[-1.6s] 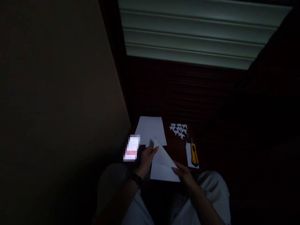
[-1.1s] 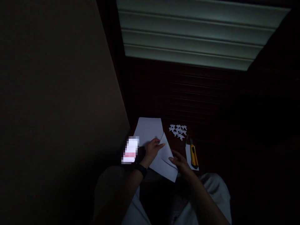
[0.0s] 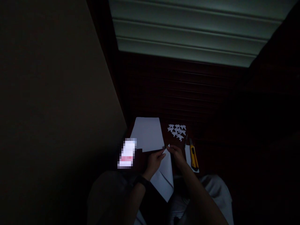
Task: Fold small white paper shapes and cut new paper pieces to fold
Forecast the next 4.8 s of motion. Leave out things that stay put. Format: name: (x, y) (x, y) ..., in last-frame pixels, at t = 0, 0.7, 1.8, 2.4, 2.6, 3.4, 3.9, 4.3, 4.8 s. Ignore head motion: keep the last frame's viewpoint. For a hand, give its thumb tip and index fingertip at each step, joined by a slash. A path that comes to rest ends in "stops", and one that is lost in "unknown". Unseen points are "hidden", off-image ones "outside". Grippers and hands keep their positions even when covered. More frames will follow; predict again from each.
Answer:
diagonally folded white paper sheet: (164, 176) (166, 172) (166, 159) (166, 162) (165, 164) (166, 162) (165, 167) (165, 164) (164, 168)
left hand: (165, 155)/(166, 150) (164, 155)/(165, 150) (161, 149)/(162, 142) (160, 154)/(161, 148) (160, 153)/(162, 147) (163, 146)/(166, 139) stops
right hand: (169, 149)/(168, 148) (169, 150)/(169, 144) (168, 142)/(166, 141) (167, 141)/(167, 141) (167, 140)/(167, 141) (168, 138)/(168, 137) (168, 139)/(167, 138) (168, 148)/(167, 146) (167, 148)/(167, 147)

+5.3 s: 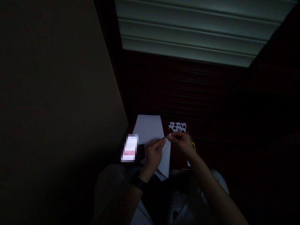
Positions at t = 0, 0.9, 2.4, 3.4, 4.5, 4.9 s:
diagonally folded white paper sheet: (165, 160) (166, 160) (166, 161) (167, 161) (170, 162) (169, 158)
left hand: (165, 142)/(167, 138) (164, 144)/(167, 138) (164, 143)/(167, 137) (163, 149)/(163, 143) (163, 153)/(164, 145) (162, 153)/(162, 146)

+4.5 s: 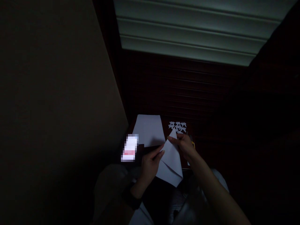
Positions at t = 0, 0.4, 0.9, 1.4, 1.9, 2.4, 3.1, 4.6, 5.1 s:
diagonally folded white paper sheet: (170, 162) (169, 158) (169, 157) (169, 163) (170, 164) (169, 163) (168, 161) (168, 164) (168, 168)
right hand: (171, 138)/(170, 140) (171, 136)/(172, 138) (171, 130)/(172, 131) (173, 129)/(174, 131) (172, 135)/(172, 138) (172, 137)/(173, 142) (171, 135)/(170, 137) (172, 131)/(174, 132) (170, 133)/(169, 135)

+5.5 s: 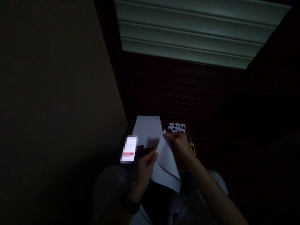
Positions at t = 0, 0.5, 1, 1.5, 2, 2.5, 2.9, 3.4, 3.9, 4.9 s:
diagonally folded white paper sheet: (165, 164) (165, 162) (164, 157) (167, 162) (169, 155) (169, 161) (168, 164) (171, 165) (169, 162) (168, 160)
left hand: (157, 155)/(157, 148) (157, 154)/(156, 147) (159, 146)/(159, 143) (162, 144)/(162, 145) (163, 142)/(162, 145) (166, 134)/(167, 137) (162, 132)/(164, 134) (166, 138)/(166, 141) (165, 140)/(165, 145) (161, 145)/(164, 150)
right hand: (167, 134)/(167, 136) (168, 137)/(169, 141) (167, 137)/(169, 142) (170, 139)/(171, 145) (171, 140)/(172, 145) (170, 144)/(172, 150) (169, 147)/(172, 153) (171, 148)/(173, 154) (172, 147)/(173, 153) (173, 149)/(175, 154)

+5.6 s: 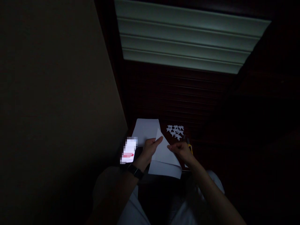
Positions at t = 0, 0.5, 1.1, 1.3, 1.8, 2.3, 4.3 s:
diagonally folded white paper sheet: (164, 158) (166, 156) (161, 151) (159, 149) (165, 154) (161, 151) (167, 151)
left hand: (162, 138)/(162, 144) (165, 137)/(166, 141) (159, 132)/(159, 136) (156, 131)/(156, 135) (163, 138)/(164, 140) (158, 134)/(158, 136) (164, 152)/(165, 148)
right hand: (170, 147)/(172, 153) (171, 144)/(173, 150) (176, 150)/(177, 155) (181, 151)/(181, 157) (170, 143)/(169, 144) (176, 153)/(175, 155) (173, 146)/(171, 146)

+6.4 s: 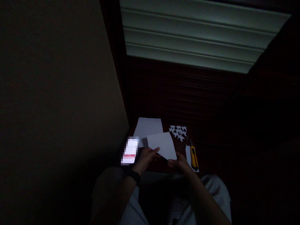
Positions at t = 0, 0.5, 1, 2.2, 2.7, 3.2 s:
diagonally folded white paper sheet: (163, 146) (162, 151) (162, 151) (172, 149) (171, 146) (173, 148)
left hand: (159, 149)/(159, 151) (164, 158)/(163, 160) (151, 150)/(150, 155) (166, 151)/(171, 151) (161, 149)/(167, 148) (169, 150)/(172, 150)
right hand: (170, 160)/(170, 154) (170, 163)/(170, 156) (172, 162)/(172, 152) (181, 155)/(177, 153) (200, 150)/(195, 148) (178, 150)/(178, 149)

